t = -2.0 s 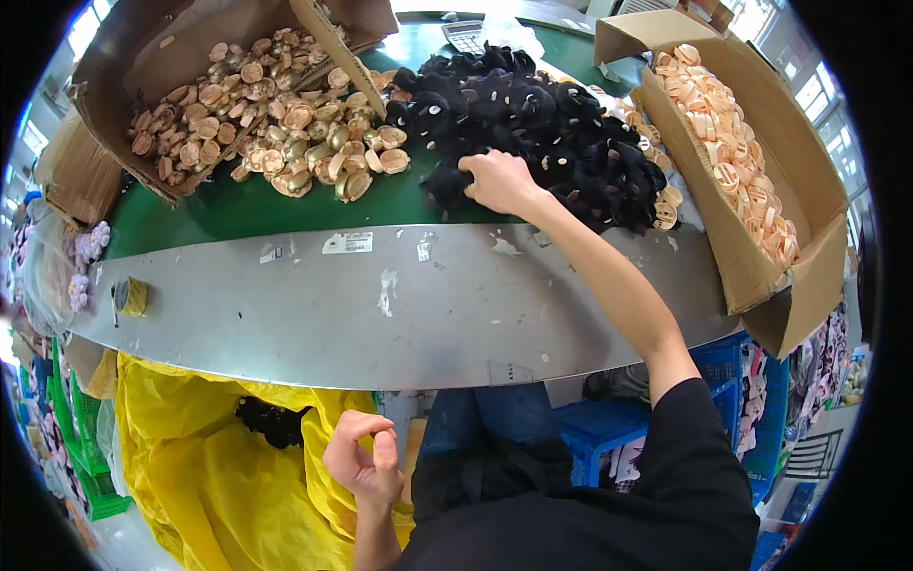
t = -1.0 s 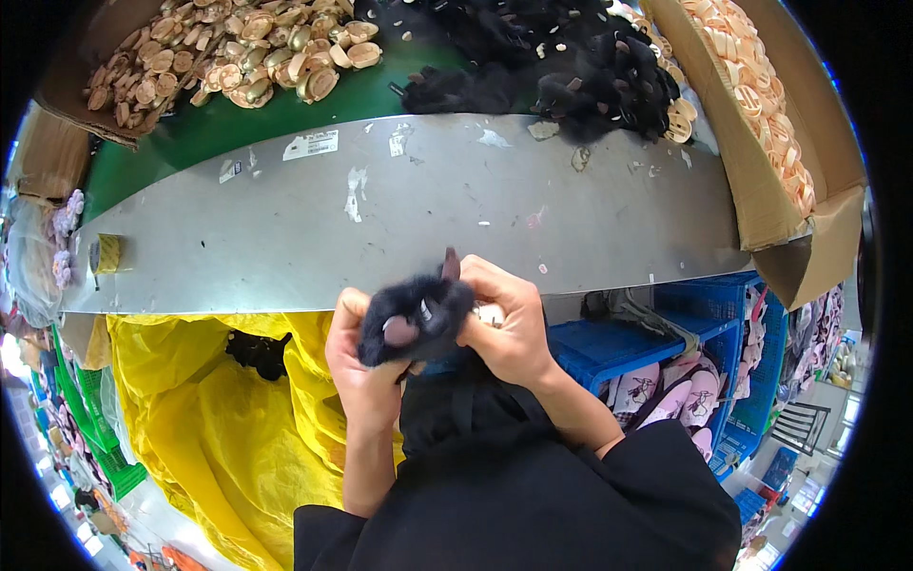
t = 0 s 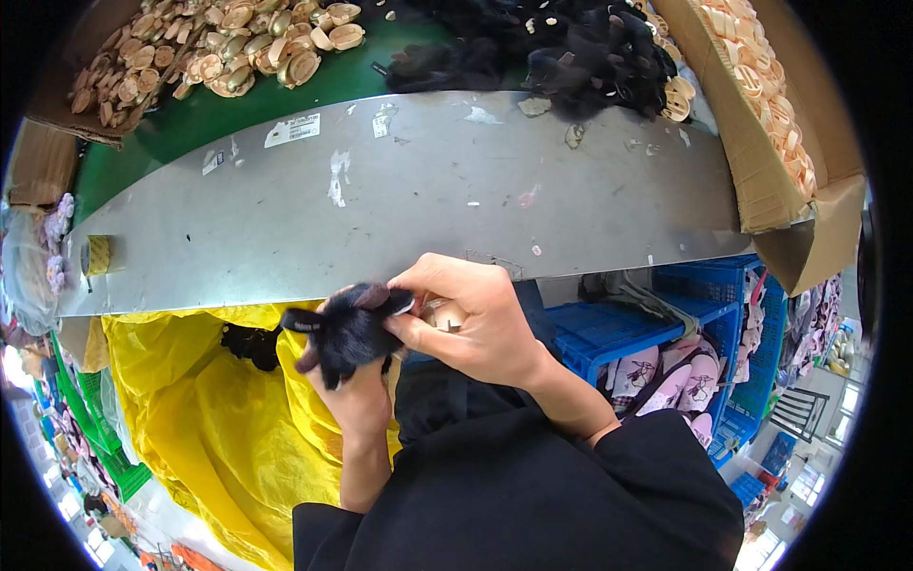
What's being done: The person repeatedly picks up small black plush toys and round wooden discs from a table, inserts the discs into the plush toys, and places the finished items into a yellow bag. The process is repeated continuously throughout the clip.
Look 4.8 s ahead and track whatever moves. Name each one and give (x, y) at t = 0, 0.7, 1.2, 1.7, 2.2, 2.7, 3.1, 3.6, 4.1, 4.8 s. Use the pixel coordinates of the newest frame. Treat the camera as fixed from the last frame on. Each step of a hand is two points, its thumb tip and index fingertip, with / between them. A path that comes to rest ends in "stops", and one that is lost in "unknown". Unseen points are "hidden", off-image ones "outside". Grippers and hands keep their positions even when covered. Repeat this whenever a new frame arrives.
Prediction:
black plush toy with brown horns: (357, 331) (367, 317) (388, 331) (384, 351) (406, 371) (378, 326) (375, 331) (383, 338) (383, 336) (381, 330)
gold domed disc: (447, 315) (459, 300) (471, 302) (470, 337) (491, 345) (464, 290) (447, 306) (453, 320) (456, 315) (429, 320)
left hand: (385, 332)/(357, 298) (386, 318)/(370, 290) (365, 349)/(358, 296) (387, 389)/(362, 317) (416, 411)/(393, 337) (406, 332)/(377, 281) (380, 323)/(366, 289) (386, 335)/(376, 312) (390, 337)/(373, 305) (398, 333)/(389, 325)
right hand: (397, 325)/(394, 292) (402, 307)/(404, 304) (416, 310)/(418, 304) (426, 327)/(424, 307) (439, 341)/(441, 323) (425, 311)/(429, 269) (442, 302)/(417, 276) (418, 327)/(419, 298) (426, 326)/(424, 297) (406, 305)/(414, 280)

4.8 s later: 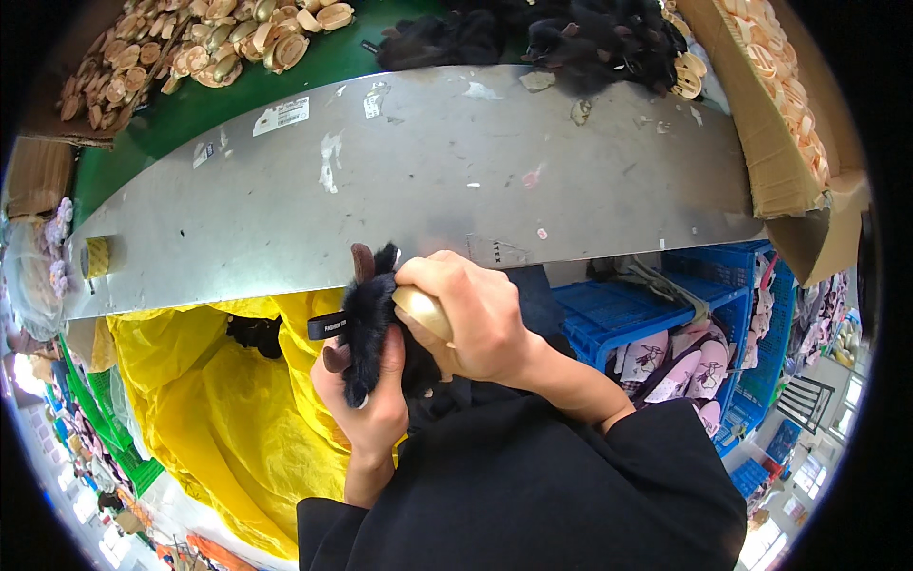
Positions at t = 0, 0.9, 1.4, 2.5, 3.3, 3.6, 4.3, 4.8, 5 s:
black plush toy with brown horns: (374, 325) (379, 305) (409, 350) (403, 305) (401, 275) (398, 277) (401, 323) (418, 336) (430, 344)
gold domed disc: (424, 314) (415, 310) (439, 292) (456, 305) (435, 253) (420, 269) (439, 333) (450, 349) (454, 366)
left hand: (393, 327)/(383, 319) (388, 322)/(392, 300) (383, 361)/(393, 298) (420, 313)/(416, 293) (407, 285)/(399, 272) (411, 286)/(394, 282) (421, 338)/(404, 316) (430, 353)/(412, 330) (434, 369)/(418, 344)
right hand: (400, 298)/(407, 272) (393, 341)/(392, 273) (411, 327)/(404, 291) (431, 338)/(434, 270) (409, 245)/(417, 214) (415, 254)/(409, 232) (456, 333)/(400, 281) (472, 367)/(417, 318) (470, 396)/(442, 356)

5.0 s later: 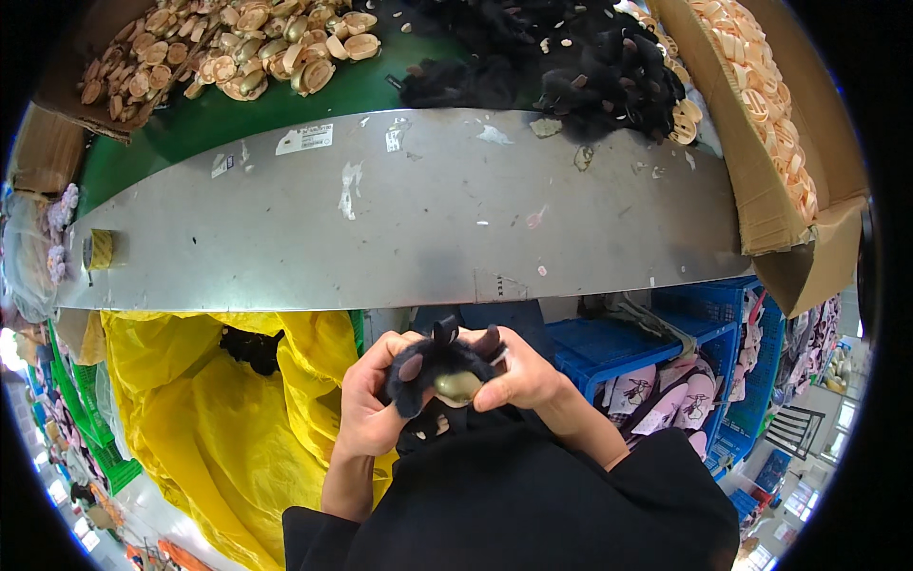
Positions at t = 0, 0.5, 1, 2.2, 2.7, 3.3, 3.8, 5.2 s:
black plush toy with brown horns: (437, 365) (472, 422) (444, 386) (472, 337) (460, 361) (445, 346) (457, 352) (446, 335)
left hand: (439, 389)/(425, 365) (478, 421)/(453, 412) (465, 380)/(427, 360) (466, 364)/(442, 373) (453, 374)/(430, 383) (439, 357)/(415, 365) (457, 374)/(441, 311) (463, 349)/(445, 317)
right hand: (473, 415)/(446, 377) (488, 447)/(500, 430) (460, 421)/(481, 379) (477, 385)/(450, 287) (474, 403)/(427, 329) (453, 364)/(436, 332) (484, 335)/(462, 355) (517, 281)/(497, 267)

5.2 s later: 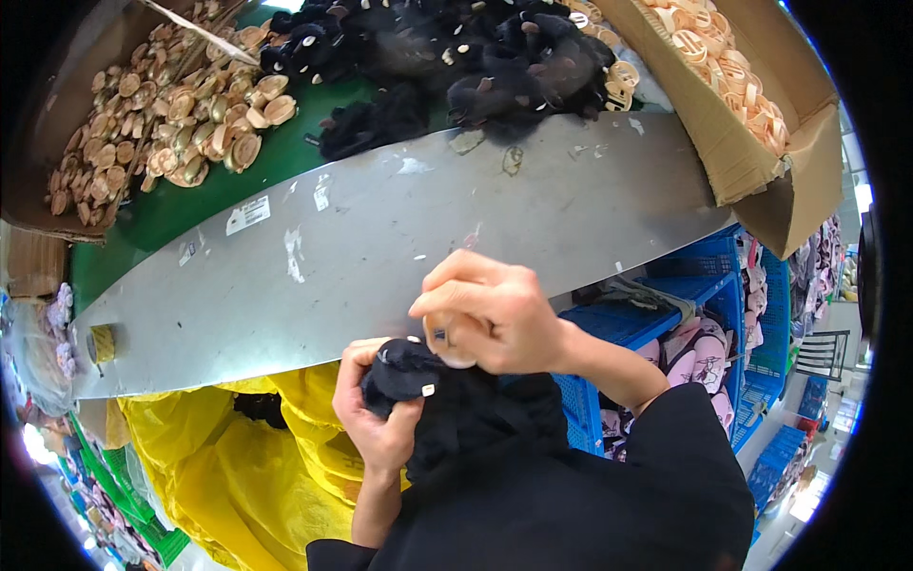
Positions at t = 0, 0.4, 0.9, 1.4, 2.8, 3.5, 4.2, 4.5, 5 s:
black plush toy with brown horns: (401, 375) (393, 396) (396, 401) (385, 357) (386, 349) hidden hidden hidden hidden
beige slotted backing disc: (452, 337) (407, 381) (422, 393) (404, 365) hidden hidden hidden hidden hidden
black plush toy with brown horns: (374, 121) (374, 121) (374, 121) (374, 121) (374, 121) (374, 121) (374, 121) (368, 130) (347, 358)
gold domed disc: hidden hidden hidden hidden hidden (287, 108) (402, 123) (399, 128) (407, 215)
left hand: (420, 386)/(397, 358) (433, 384)/(406, 367) (439, 384)/(394, 367) (372, 355)/(372, 347) (404, 367)/(389, 377) (261, 455)/(231, 442) (288, 399)/(276, 395) (299, 398)/(289, 392) (366, 364)/(317, 317)
right hand: (454, 312)/(428, 305) (400, 366)/(397, 355) (393, 336)/(412, 363) (380, 390)/(383, 333) (389, 308)/(392, 303) (286, 108)/(316, 92) (392, 123)/(382, 112) (384, 131)/(390, 127) (370, 301)/(375, 315)

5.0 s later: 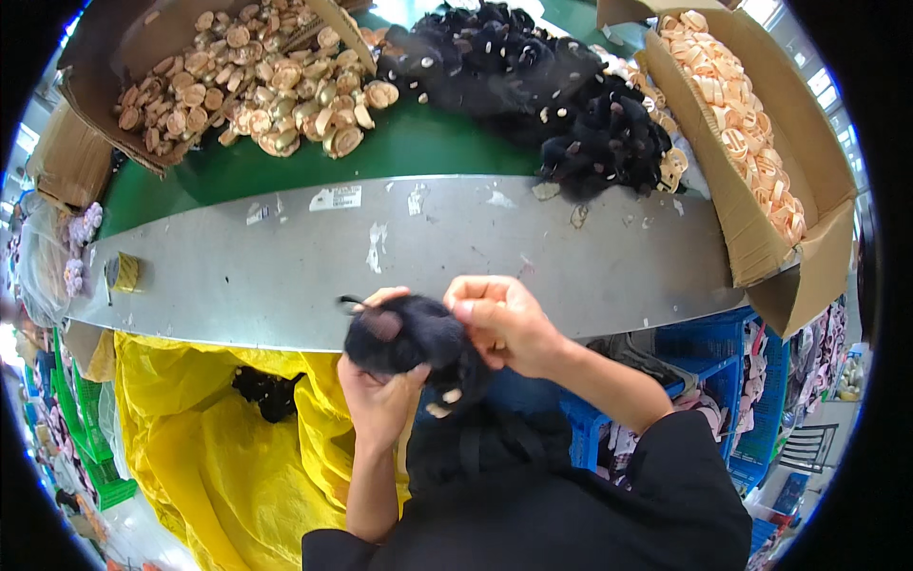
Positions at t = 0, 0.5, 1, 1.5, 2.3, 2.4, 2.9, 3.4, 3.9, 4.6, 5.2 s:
black plush toy with brown horns: (414, 347) (427, 365) (437, 381) (419, 382) (424, 388) (427, 384) (427, 392) (399, 382) (406, 380) stops
gold domed disc: (489, 238) (486, 351) (494, 354) (488, 362) (496, 369) (497, 368) (493, 367) (521, 352) (477, 364) (463, 364) (454, 373)
left hand: (437, 353)/(396, 303) (438, 386)/(416, 346) (429, 405)/(421, 351) (425, 394)/(411, 350) (416, 407)/(403, 357) (412, 407)/(408, 355) (440, 423)/(419, 362) (425, 376)/(396, 349) (413, 374)/(396, 351) (438, 387)/(424, 365) (413, 389)/(411, 369)
right hand: (458, 297)/(454, 312) (439, 354)/(445, 341) (450, 348)/(452, 346) (442, 359)/(453, 355) (448, 371)/(456, 366) (450, 369)/(456, 364) (448, 369)/(458, 365) (506, 343)/(485, 324) (485, 363)/(446, 331) (431, 362)/(450, 330) (419, 399)/(435, 345)

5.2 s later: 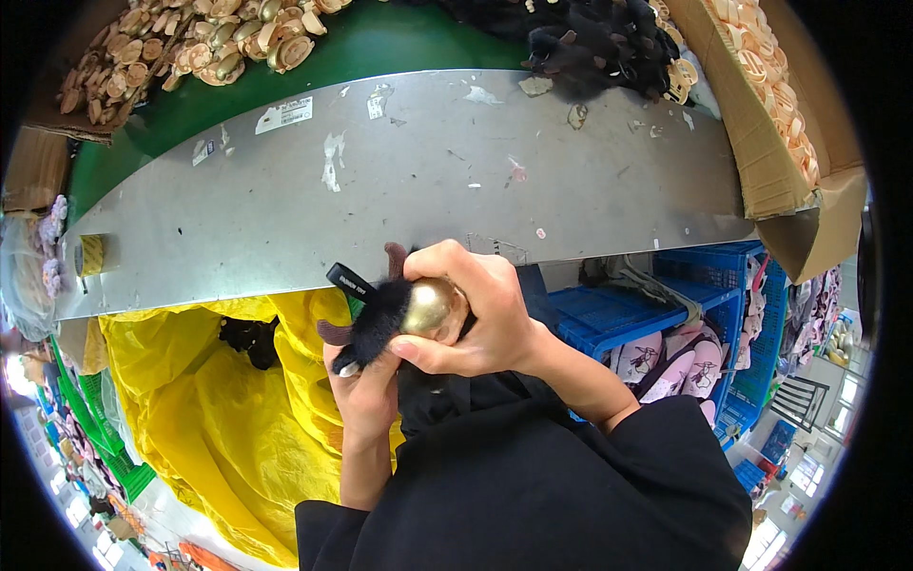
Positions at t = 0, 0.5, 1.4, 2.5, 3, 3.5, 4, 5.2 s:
black plush toy with brown horns: (382, 317) (428, 332) (417, 330) (401, 301) (402, 311) (426, 342) (439, 400) (454, 423)
gold domed disc: (434, 310) (451, 273) (427, 273) (441, 290) (444, 313) (463, 351) hidden hidden
left hand: (387, 331)/(384, 305) (421, 361)/(419, 293) (450, 353)/(438, 334) (418, 318)/(397, 308) (423, 322)/(396, 312) (429, 348)/(418, 326) (432, 412)/(412, 365) (448, 425)/(424, 415)
right hand: (393, 344)/(408, 275) (429, 300)/(421, 274) (433, 274)/(407, 270) (404, 305)/(426, 250) (449, 323)/(437, 242) (486, 374)/(423, 305) (451, 418)/(461, 382) (467, 449)/(479, 430)

